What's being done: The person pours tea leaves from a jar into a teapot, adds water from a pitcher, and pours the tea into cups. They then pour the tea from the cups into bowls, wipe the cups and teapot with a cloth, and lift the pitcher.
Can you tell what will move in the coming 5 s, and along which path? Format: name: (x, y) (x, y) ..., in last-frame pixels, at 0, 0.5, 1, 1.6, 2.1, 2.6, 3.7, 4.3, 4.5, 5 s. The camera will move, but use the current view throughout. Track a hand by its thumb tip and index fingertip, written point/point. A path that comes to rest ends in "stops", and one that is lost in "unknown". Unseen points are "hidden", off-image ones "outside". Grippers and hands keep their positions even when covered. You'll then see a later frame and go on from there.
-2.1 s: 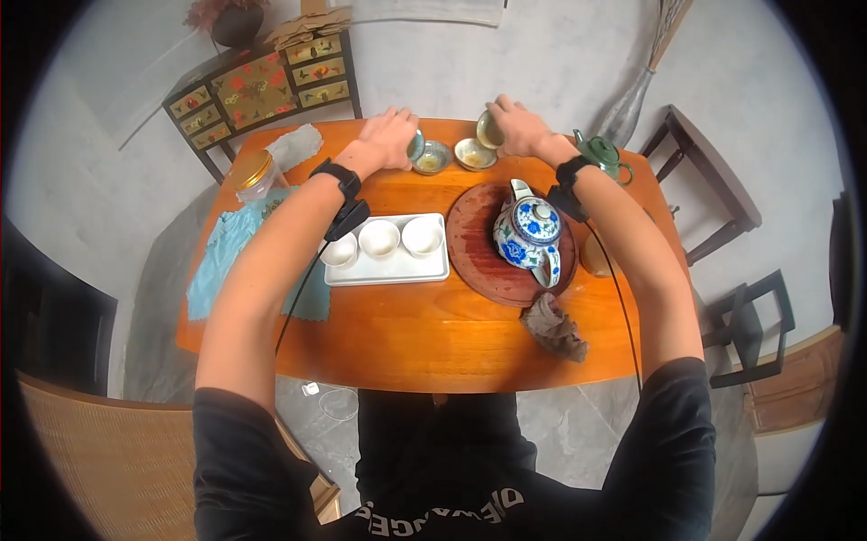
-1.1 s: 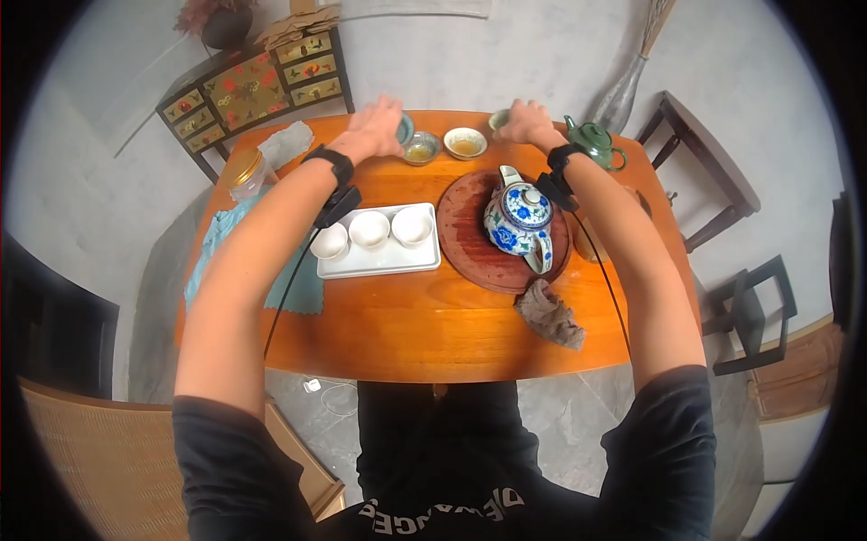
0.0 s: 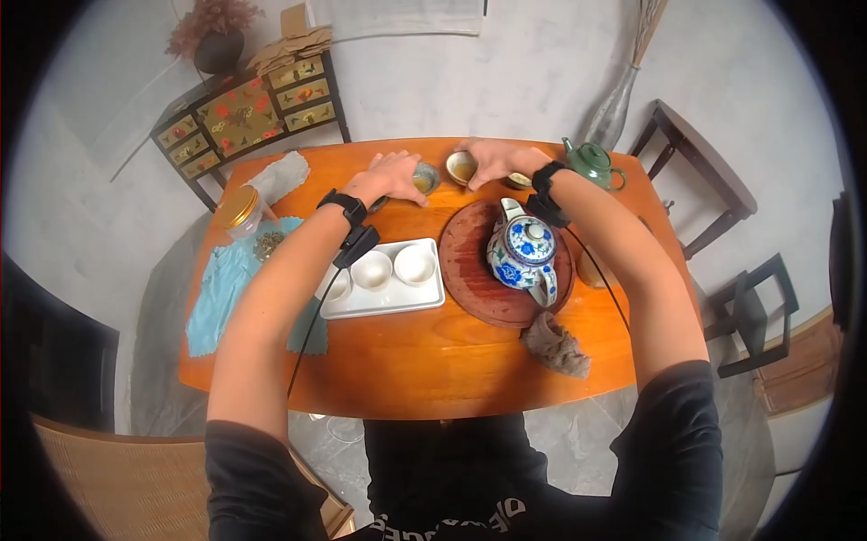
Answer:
grey ceramic bowl: (421, 179) (478, 155) (609, 204) (646, 211) (668, 204) (504, 137) (418, 178) stops
cream ceramic bowl: (462, 168) (631, 167) (652, 210) (673, 217) (691, 223) (579, 142) (467, 167) stops
grey and pink wiping cloth: (554, 345) (554, 345) (554, 345) (554, 345) (554, 345) (554, 345) (554, 345) (534, 364) (501, 321) (431, 254)
left hand: (424, 207)/(416, 155) (474, 178)/(462, 138) (595, 224)/(589, 171) (620, 225)/(633, 173) (626, 216)/(668, 224) (497, 163)/(490, 112) (411, 196)/(399, 132) (345, 290)/(336, 234) (333, 277)/(326, 231) (312, 273)/(301, 235)
right hand: (471, 190)/(455, 153) (638, 196)/(621, 142) (663, 221)/(652, 186) (670, 245)/(688, 197) (685, 246)/(703, 208) (582, 173)/(594, 122) (505, 178)/(499, 140) (529, 373)/(532, 341) (484, 328)/(496, 289) (427, 260)/(401, 214)

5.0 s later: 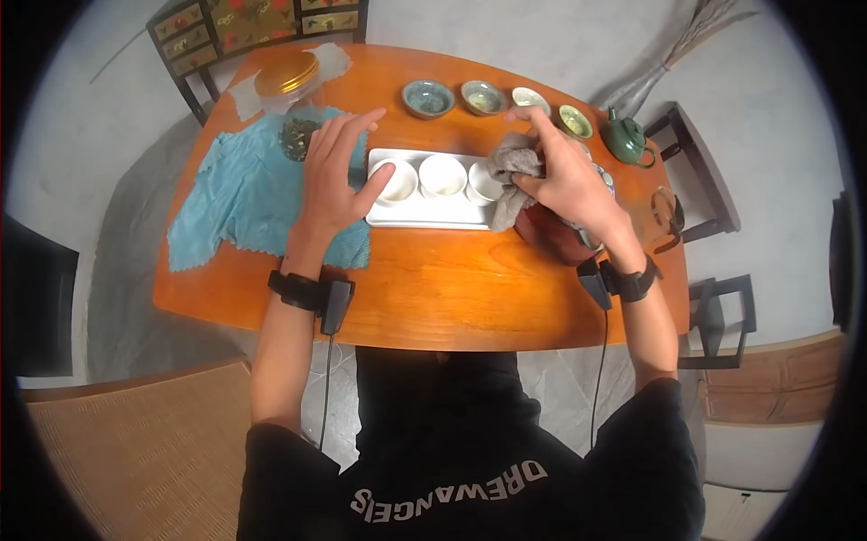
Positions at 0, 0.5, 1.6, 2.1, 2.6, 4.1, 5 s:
grey and pink wiping cloth: (513, 173) (534, 177) (491, 181) (503, 163) (458, 169) (454, 155) (387, 159)
left hand: (382, 164)/(383, 116) (383, 163)/(379, 113) (382, 164)/(370, 102) (377, 162)/(367, 103) (379, 163)/(372, 106) (419, 158)/(430, 148) (400, 205)/(382, 143)
right hand: (527, 177)/(513, 123) (563, 153)/(534, 140) (507, 204)/(489, 196) (541, 160)/(511, 138) (484, 151)/(459, 138) (469, 160)/(462, 153) (418, 164)/(400, 162)

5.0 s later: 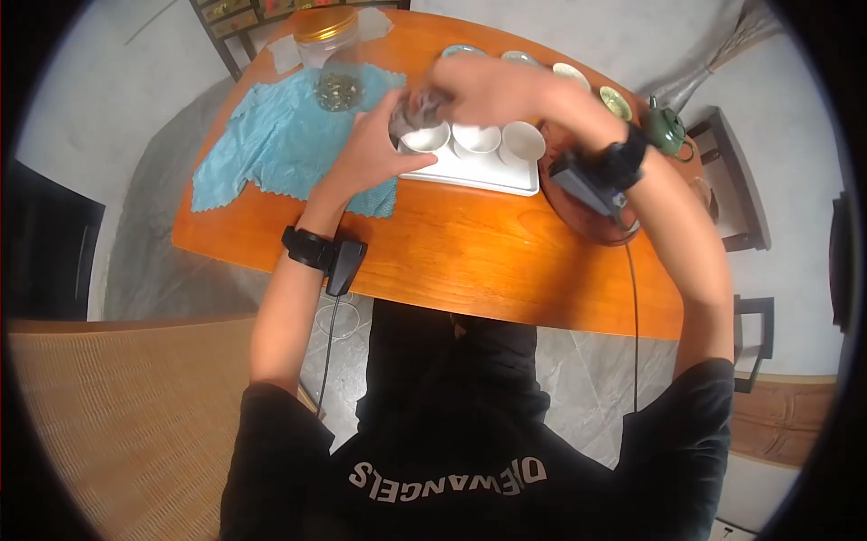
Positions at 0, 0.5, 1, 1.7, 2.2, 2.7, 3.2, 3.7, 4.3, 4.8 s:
grey and pink wiping cloth: (420, 111) (440, 94) (457, 59) (525, 70) (565, 26) (563, 75) (616, 63) (601, 97) (646, 150) (675, 151)
left hand: (431, 158)/(416, 96) (429, 157)/(420, 86) (432, 159)/(422, 85) (433, 159)/(426, 85) (434, 157)/(428, 86) (432, 159)/(433, 90) (431, 156)/(434, 89) (411, 120)/(393, 64) (622, 236)/(631, 206) (640, 224)/(640, 212)
right hand: (451, 113)/(432, 112) (457, 75)/(435, 81) (469, 63)/(458, 61) (523, 73)/(516, 66) (565, 14)/(573, 4) (575, 88)/(567, 75) (626, 59)/(622, 53) (617, 97)/(613, 93) (668, 163)/(666, 146) (670, 156)/(674, 146)

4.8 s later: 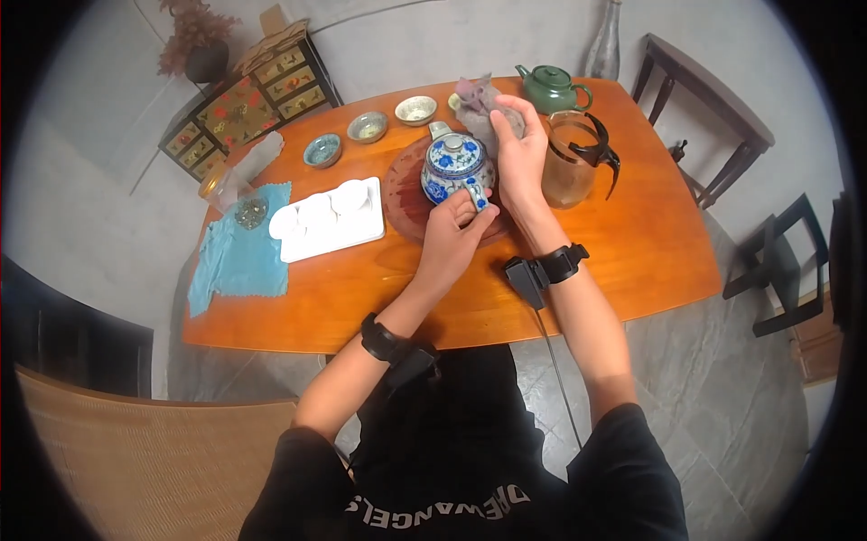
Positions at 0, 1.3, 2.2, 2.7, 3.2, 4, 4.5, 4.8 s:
grey and pink wiping cloth: (481, 111) (427, 199) (448, 192) (511, 276) (523, 250) (309, 284) (509, 270) (457, 309)
blue and white floral teapot: (457, 168) (366, 157) (377, 166) (424, 168) stops
left hand: (491, 209)/(494, 196) (385, 216)/(389, 211) (379, 213)/(387, 203) (425, 200)/(432, 198) (376, 247)/(378, 233) (288, 316)/(292, 312) (301, 308)/(309, 308) (312, 305)/(318, 303)
right hand: (477, 120)/(477, 107) (431, 159)/(411, 159) (475, 190)/(456, 183) (546, 285)/(525, 262) (531, 279)/(528, 251) (323, 317)/(322, 291) (502, 312)/(508, 290) (485, 326)/(479, 301)

